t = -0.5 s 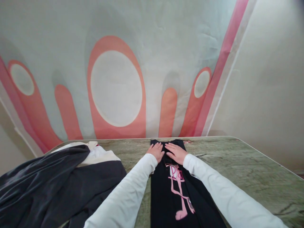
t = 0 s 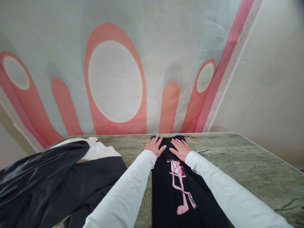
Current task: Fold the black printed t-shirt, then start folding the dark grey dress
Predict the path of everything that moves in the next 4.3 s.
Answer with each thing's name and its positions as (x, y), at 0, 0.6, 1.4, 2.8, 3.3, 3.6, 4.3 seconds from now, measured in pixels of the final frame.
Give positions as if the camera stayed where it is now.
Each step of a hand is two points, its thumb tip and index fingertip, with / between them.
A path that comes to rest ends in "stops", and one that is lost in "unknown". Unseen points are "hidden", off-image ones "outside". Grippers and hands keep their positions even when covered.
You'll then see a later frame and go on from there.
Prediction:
left hand: (165, 147)/(162, 138) (168, 151)/(169, 145) (164, 148)/(164, 143) (171, 154)/(170, 146) (168, 152)/(167, 144) (161, 148)/(160, 141) (172, 159)/(172, 150)
right hand: (170, 149)/(170, 142) (182, 143)/(178, 140) (174, 145)/(176, 143) (176, 144)/(175, 144) (170, 150)/(169, 142) (172, 149)/(170, 142) (178, 144)/(174, 142)

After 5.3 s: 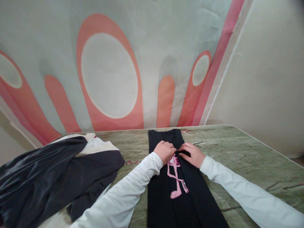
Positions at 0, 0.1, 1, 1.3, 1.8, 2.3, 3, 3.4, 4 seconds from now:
left hand: (176, 153)/(176, 152) (176, 152)/(176, 151) (176, 152)/(177, 152) (174, 151)/(174, 151) (174, 149)/(174, 149) (173, 151)/(174, 150) (161, 146)/(164, 145) (164, 148)/(163, 146) (157, 146)/(162, 143)
right hand: (182, 154)/(179, 152) (184, 153)/(181, 153) (184, 155)/(177, 155) (185, 155)/(178, 156) (185, 154)/(178, 153) (185, 156)/(176, 156) (186, 154)/(175, 150) (185, 154)/(173, 151) (186, 155)/(172, 153)

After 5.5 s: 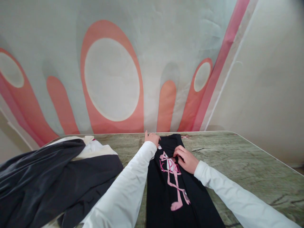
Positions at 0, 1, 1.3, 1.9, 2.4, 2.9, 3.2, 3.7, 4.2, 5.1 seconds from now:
left hand: (157, 142)/(160, 141) (160, 138)/(161, 137) (161, 141)/(162, 136) (161, 142)/(162, 137) (160, 142)/(162, 137) (160, 142)/(163, 137) (161, 141)/(163, 137) (162, 140)/(162, 138) (168, 141)/(170, 139) (164, 144)/(162, 143)
right hand: (181, 158)/(175, 158) (183, 159)/(175, 159) (182, 159)/(174, 160) (179, 133)/(176, 131) (175, 132)/(174, 133) (175, 132)/(177, 133) (177, 131)/(177, 132) (181, 141)/(178, 138) (176, 146)/(176, 137) (180, 145)/(176, 139)

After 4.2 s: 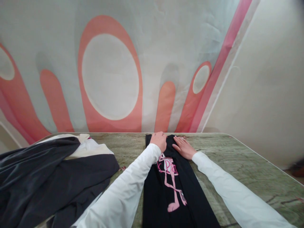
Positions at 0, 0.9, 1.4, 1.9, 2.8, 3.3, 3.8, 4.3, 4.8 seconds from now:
left hand: (166, 141)/(167, 139) (162, 144)/(160, 144) (166, 149)/(167, 151) (177, 156)/(177, 147) (172, 157)/(178, 155) (169, 163)/(174, 162) (153, 148)/(148, 142) (155, 143)/(158, 141) (153, 145)/(152, 138)
right hand: (174, 146)/(173, 138) (178, 146)/(173, 140) (177, 145)/(173, 140) (177, 146)/(173, 140) (175, 147)/(172, 140) (175, 148)/(172, 140) (175, 147)/(172, 141) (175, 148)/(172, 141) (170, 144)/(165, 139)

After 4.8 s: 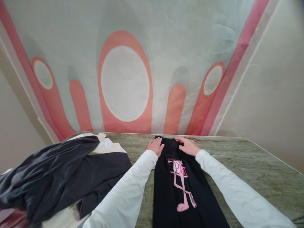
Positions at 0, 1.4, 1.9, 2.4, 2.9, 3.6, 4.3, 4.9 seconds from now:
left hand: (163, 146)/(162, 139) (165, 162)/(164, 152) (163, 167)/(169, 158) (163, 167)/(171, 160) (165, 154)/(168, 148) (169, 149)/(169, 143) (160, 146)/(162, 142) (159, 145)/(160, 139)
right hand: (180, 146)/(175, 140) (176, 155)/(170, 156) (185, 149)/(176, 146) (185, 151)/(177, 149) (186, 153)/(179, 151) (186, 153)/(176, 148) (181, 150)/(175, 144) (178, 152)/(174, 146)

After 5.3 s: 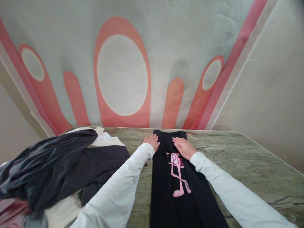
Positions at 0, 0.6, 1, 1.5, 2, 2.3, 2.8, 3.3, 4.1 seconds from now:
black t-shirt with pink print: (178, 174) (179, 178) (180, 180) (179, 175) (180, 176) (179, 173) (179, 153) (174, 146) (174, 147)
left hand: (159, 143)/(159, 137) (168, 181)/(171, 166) outside/(183, 213) (154, 209)/(161, 207) (163, 221)/(174, 215) (163, 223)/(177, 211) (167, 147)/(169, 155) (160, 137)/(161, 134) (159, 141)/(159, 130)
right hand: (176, 144)/(171, 141) (176, 144)/(172, 141) (176, 145)/(172, 141) (200, 163)/(189, 155) (220, 206)/(203, 200) (217, 200)/(206, 199) (201, 156)/(196, 153) (187, 142)/(185, 141) (189, 145)/(186, 141)

